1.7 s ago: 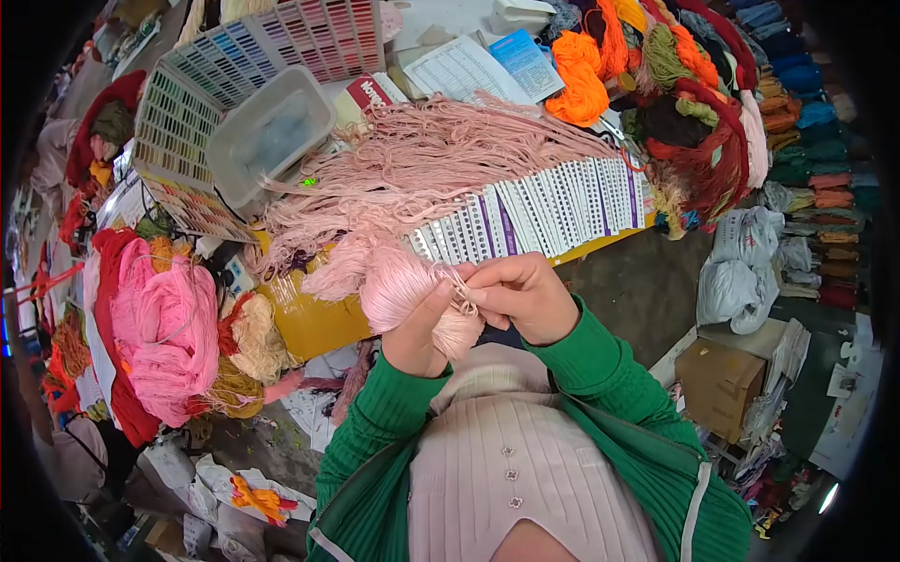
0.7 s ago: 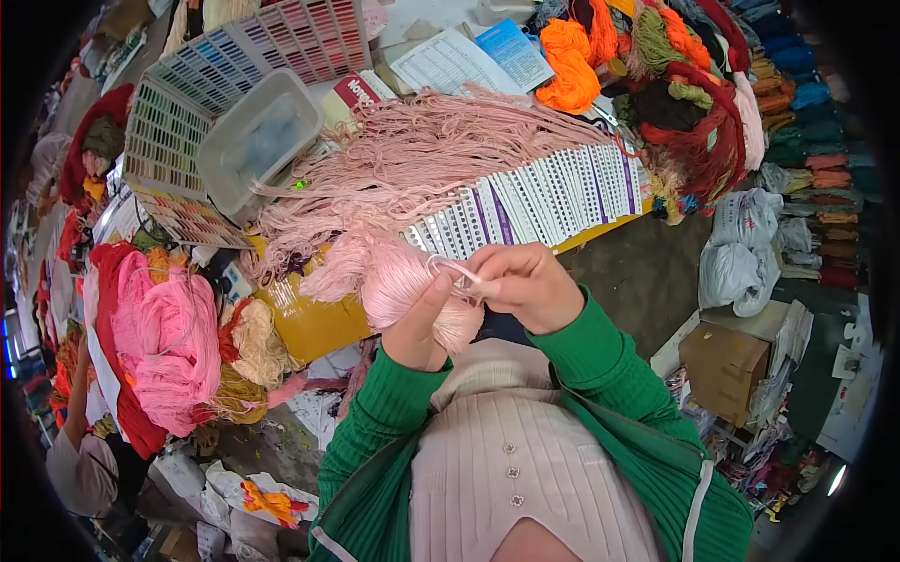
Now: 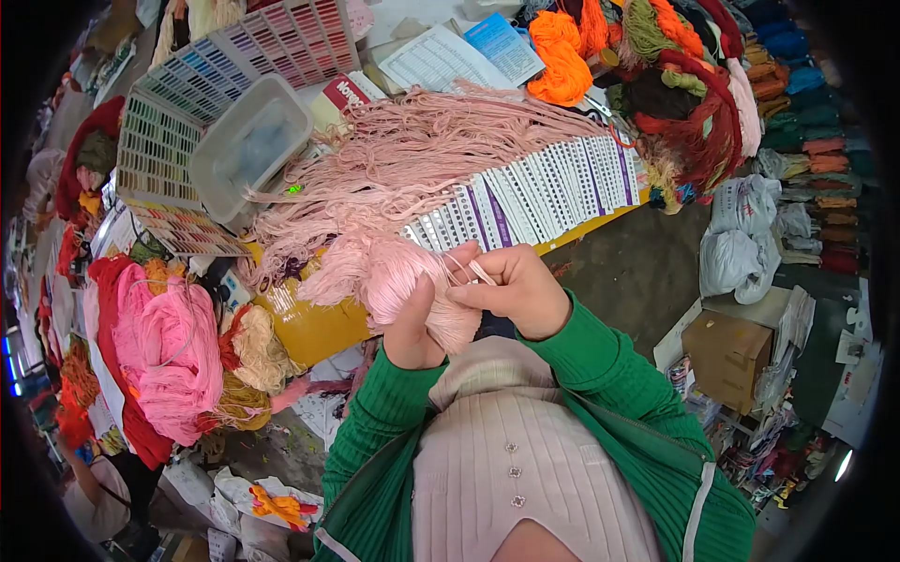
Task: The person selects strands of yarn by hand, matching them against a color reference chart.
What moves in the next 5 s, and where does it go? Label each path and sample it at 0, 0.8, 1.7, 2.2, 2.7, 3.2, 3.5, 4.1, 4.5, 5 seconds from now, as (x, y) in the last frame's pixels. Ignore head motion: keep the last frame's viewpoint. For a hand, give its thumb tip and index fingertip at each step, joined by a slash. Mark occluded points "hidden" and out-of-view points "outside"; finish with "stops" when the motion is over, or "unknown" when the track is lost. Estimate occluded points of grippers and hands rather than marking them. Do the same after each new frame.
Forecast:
pale pink yarn skein: (402, 281) (433, 255) (361, 233) (435, 200) (444, 189) (451, 176) (458, 169) (454, 184) (388, 220) (438, 193)
pale pink yarn strand bunch: (475, 271) (486, 249) (598, 146) (554, 161) (552, 163) (543, 162) (544, 162) (542, 168) (417, 203) (457, 125)
white and purple punched card: hidden hidden (506, 204) (513, 206) (518, 213) (515, 215) (515, 212) (514, 213) (515, 224) (515, 224)
left hand: (421, 276)/(472, 253) (462, 256)/(484, 231) (397, 206)/(405, 213) (483, 196)/(476, 196) (482, 186)/(481, 185) (466, 182)/(477, 182) (474, 178)/(480, 176) (487, 189)/(487, 189) (348, 185)/(354, 191) (447, 209)/(458, 208)
right hand: (460, 296)/(455, 297) (494, 260)/(489, 261) (554, 160)/(551, 160) (502, 178)/(504, 171) (498, 193)/(493, 175) (494, 192)/(493, 177) (498, 186)/(494, 172) (500, 183)/(496, 170) (484, 193)/(485, 177) (501, 199)/(501, 183)

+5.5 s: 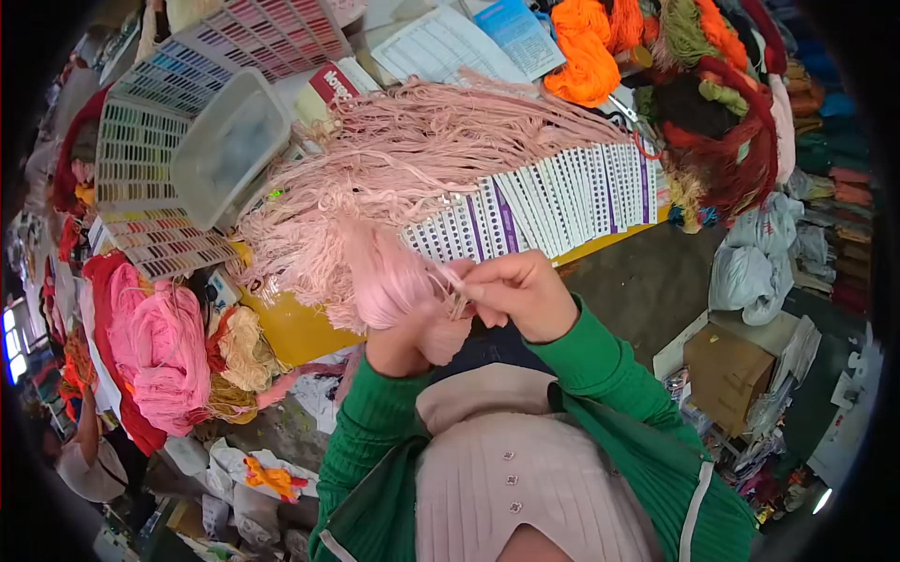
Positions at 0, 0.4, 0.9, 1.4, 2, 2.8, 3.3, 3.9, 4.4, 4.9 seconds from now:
pale pink yarn skein: (391, 285) (356, 323) (335, 350) (328, 344) (347, 351) (358, 342) (358, 340) (364, 333) (376, 280) (360, 232)
pale pink yarn strand bunch: (450, 278) (427, 312) (407, 335) (406, 335) (439, 328) (462, 316) (460, 310) (463, 309) (529, 272) (634, 167)
left hand: (440, 296)/(463, 268) (402, 332)/(442, 308) (381, 370)/(419, 333) (367, 360)/(401, 328) (363, 371)/(424, 321) (370, 367)/(434, 315) (415, 350)/(427, 311) (424, 343)/(432, 315) (328, 253)/(351, 252) (406, 212)/(416, 216)
right hand: (474, 292)/(462, 292) (441, 345)/(430, 350) (416, 374)/(406, 378) (407, 372)/(395, 369) (404, 367)/(405, 374) (441, 360)/(429, 357) (448, 356)/(435, 352) (463, 335)/(451, 335) (620, 278)/(613, 284) (582, 187)/(580, 183)

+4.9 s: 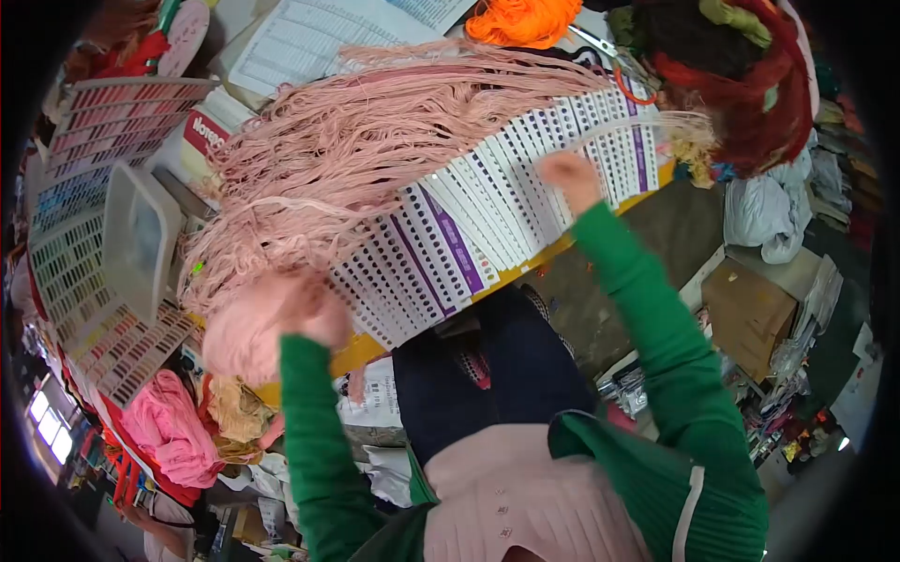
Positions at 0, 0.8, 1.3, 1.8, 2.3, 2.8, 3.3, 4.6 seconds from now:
pale pink yarn skein: (260, 323) (358, 222) (366, 215) (282, 288) (274, 383) (242, 500) (240, 533) (246, 530)
pale pink yarn strand bunch: (619, 126) (524, 142) (514, 146) (318, 242) (252, 231) hidden hidden hidden
white and purple punched card: (456, 242) (467, 239) (467, 217) (456, 228) (456, 228) hidden hidden hidden
left hand: (304, 280)/(321, 274) (424, 202)/(427, 202) (392, 219)/(408, 213) (207, 284)/(225, 279) (282, 429)/(317, 367) (240, 528)/(290, 465) (248, 559)/(293, 521) (234, 530)/(276, 526)
right hand: (542, 174)/(540, 166) (437, 222)/(430, 192) (442, 203)/(435, 190) (423, 210)/(424, 186) (436, 278)/(442, 263) (324, 503)/(315, 498) (309, 538)/(303, 533) (309, 550)/(304, 547)

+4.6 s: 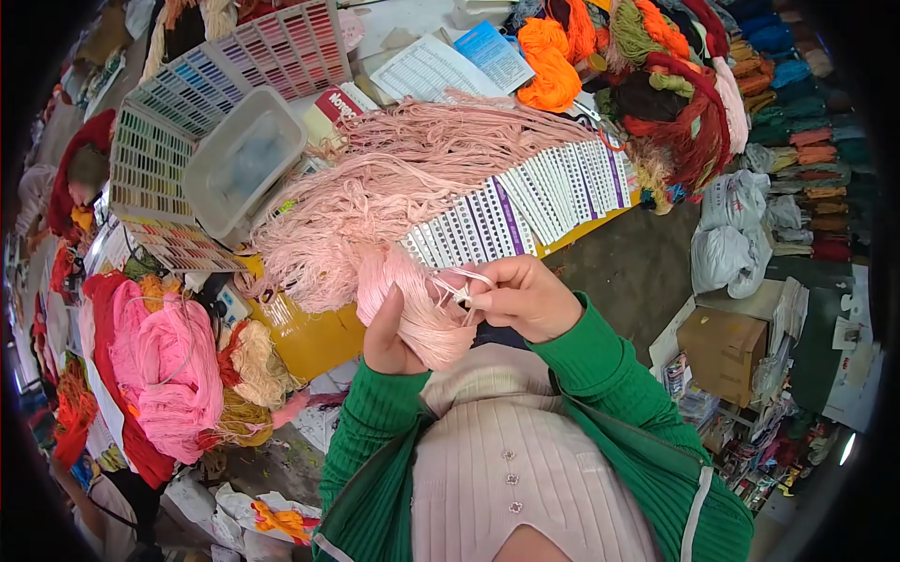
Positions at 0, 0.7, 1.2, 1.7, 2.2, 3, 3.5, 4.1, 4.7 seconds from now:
pale pink yarn skein: (399, 295) (402, 291) (407, 286) (417, 267) (352, 285) (448, 200) (455, 188) (463, 189) (446, 169)
pale pink yarn strand bunch: (465, 275) (470, 278) (477, 273) (494, 259) (575, 177) (558, 149) (553, 149) (555, 150) (473, 132)
white and purple punched card: hidden hidden hidden hidden (550, 179) (517, 224) (527, 228) (526, 218) (527, 225)
left hand: (388, 289)/(455, 266) (400, 297)/(457, 267) (404, 292)/(461, 262) (433, 277)/(463, 261) (290, 310)/(281, 302) (501, 196)/(493, 197) (495, 188)/(495, 188) (498, 194)/(496, 195) (472, 173)/(431, 158)
right hand: (480, 298)/(471, 302) (450, 307)/(448, 314) (453, 309)/(450, 308) (492, 296)/(486, 288) (645, 167)/(647, 175) (508, 177)/(512, 174) (508, 199)/(503, 181) (507, 189)/(504, 178) (499, 201)/(499, 178)

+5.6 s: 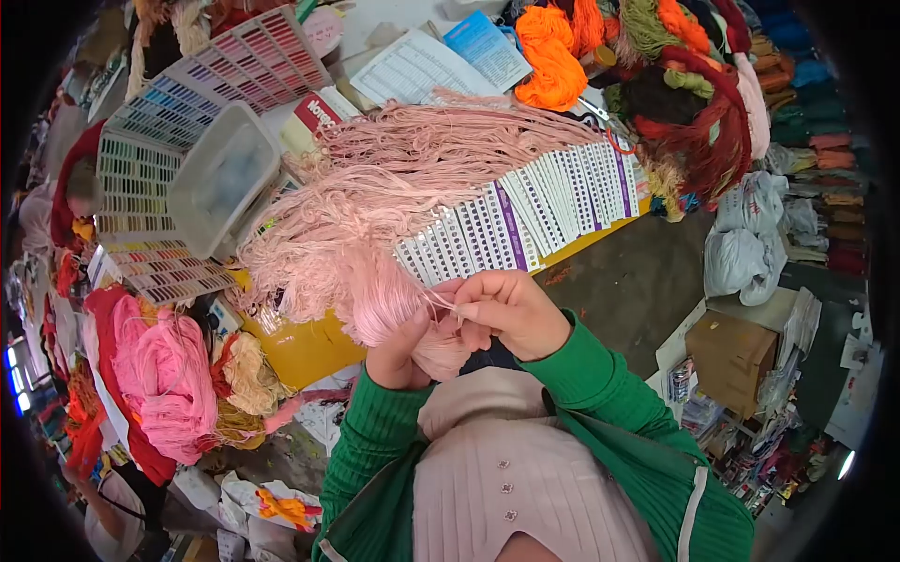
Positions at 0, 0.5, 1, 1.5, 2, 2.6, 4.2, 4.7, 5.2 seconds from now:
pale pink yarn skein: (384, 298) (359, 338) (345, 354) (343, 357) (337, 357) (334, 345) (325, 282) (447, 206) (450, 197)
pale pink yarn strand bunch: (443, 301) (422, 352) (392, 384) (396, 390) (377, 399) (374, 373) (645, 132) (569, 147) (561, 151)
white and purple punched card: hidden hidden hidden hidden hidden hidden (523, 206) (525, 208) (532, 224)
left hand: (420, 323)/(462, 286) (382, 354)/(435, 312) (373, 377)/(410, 328) (355, 366)/(402, 348) (356, 373)/(395, 353) (368, 365)/(381, 343) (336, 274)/(341, 270) (501, 203)/(488, 203) (497, 195)/(496, 196)
right hand: (465, 312)/(455, 316) (432, 344)/(436, 359) (427, 366)/(418, 366) (435, 365)/(431, 368) (405, 385)/(395, 377) (400, 365)/(390, 363) (633, 151)/(623, 154) (515, 186)/(520, 177) (509, 205)/(506, 186)

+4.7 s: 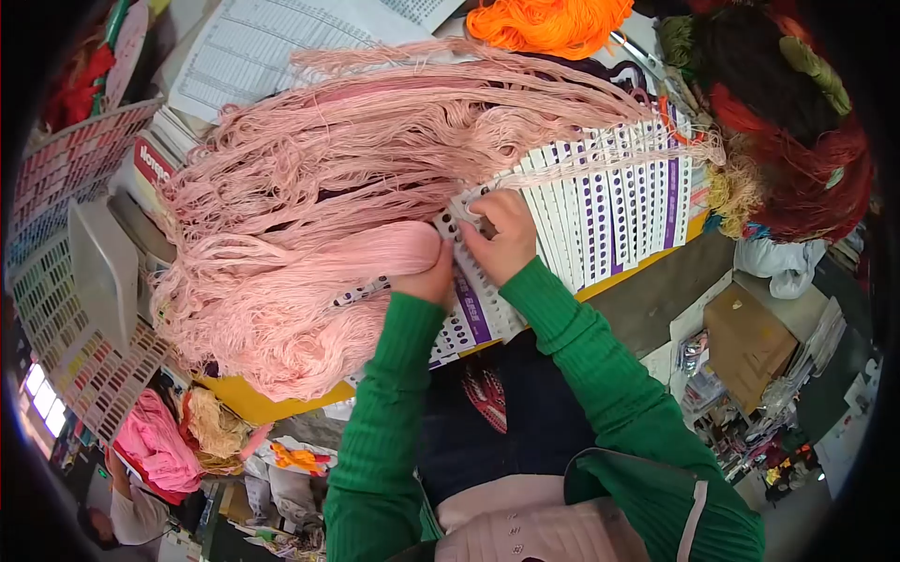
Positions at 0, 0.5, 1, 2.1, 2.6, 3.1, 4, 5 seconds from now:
pale pink yarn skein: (354, 260) (352, 255) (359, 271) (232, 503) outside outside outside outside
pale pink yarn strand bunch: (584, 166) (564, 175) (559, 184) (243, 327) hidden hidden hidden hidden
white and purple punched card: (477, 285) (488, 310) (488, 303) (487, 305) hidden hidden hidden hidden
left hand: (448, 245)/(430, 235) (437, 236)/(437, 234) (370, 279)/(385, 265) (221, 521)/(224, 470) outside outside outside outside
right hand: (469, 222)/(476, 210) (454, 263)/(447, 231) (455, 245)/(451, 220) (442, 270)/(444, 224) outside outside outside outside

